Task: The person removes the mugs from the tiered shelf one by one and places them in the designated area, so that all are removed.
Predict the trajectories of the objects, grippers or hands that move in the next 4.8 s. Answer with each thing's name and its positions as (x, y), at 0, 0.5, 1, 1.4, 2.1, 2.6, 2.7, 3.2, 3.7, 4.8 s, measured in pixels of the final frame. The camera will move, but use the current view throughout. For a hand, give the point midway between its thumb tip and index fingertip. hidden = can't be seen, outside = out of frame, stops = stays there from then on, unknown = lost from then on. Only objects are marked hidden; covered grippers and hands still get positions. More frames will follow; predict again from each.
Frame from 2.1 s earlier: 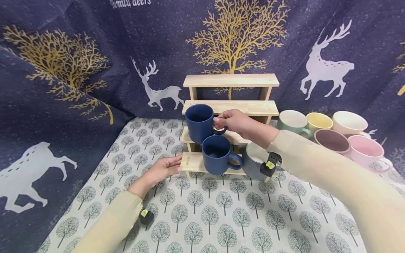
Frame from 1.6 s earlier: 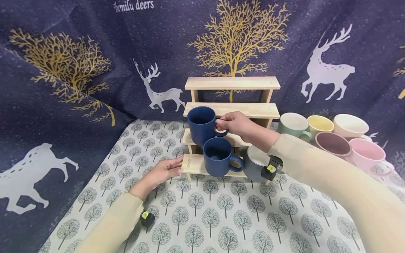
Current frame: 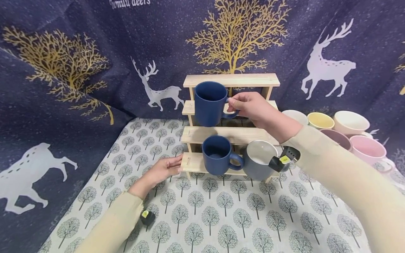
dark blue mug: (210, 103) (227, 95) (249, 92) (269, 97) (299, 107) (304, 119) (305, 122) (305, 129) (300, 136) (295, 144)
right hand: (227, 104) (246, 96) (268, 92) (291, 100) (325, 114) unknown

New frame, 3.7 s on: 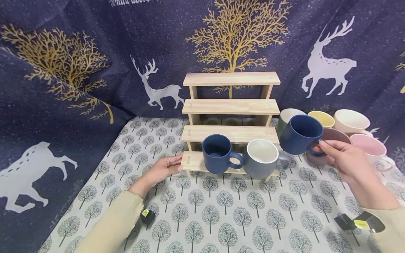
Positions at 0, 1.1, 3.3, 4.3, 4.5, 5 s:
dark blue mug: (301, 134) (295, 142) stops
right hand: (319, 144) (309, 152) (315, 156) (296, 160) (290, 159) (282, 162)

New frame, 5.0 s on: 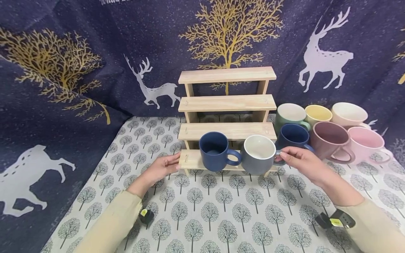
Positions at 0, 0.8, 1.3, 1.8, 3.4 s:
gray mug with white interior: (258, 155) (258, 155) (261, 153) (275, 156) hidden
right hand: (279, 158) (281, 158) (283, 157) (301, 160) unknown

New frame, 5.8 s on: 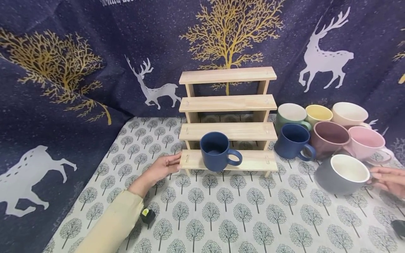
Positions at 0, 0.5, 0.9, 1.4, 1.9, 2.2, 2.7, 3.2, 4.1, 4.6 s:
dark blue mug: (215, 151) (215, 151) (215, 151) (215, 151) (215, 151) (215, 151) (215, 151) (215, 151) (218, 149) (234, 149)

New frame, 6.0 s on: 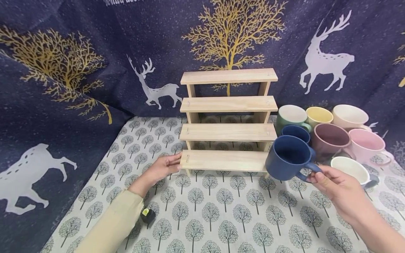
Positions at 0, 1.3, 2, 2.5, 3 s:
dark blue mug: (288, 157) (300, 163) (298, 166) (298, 166) hidden
right hand: (313, 174) (322, 180) (318, 182) (318, 181) unknown

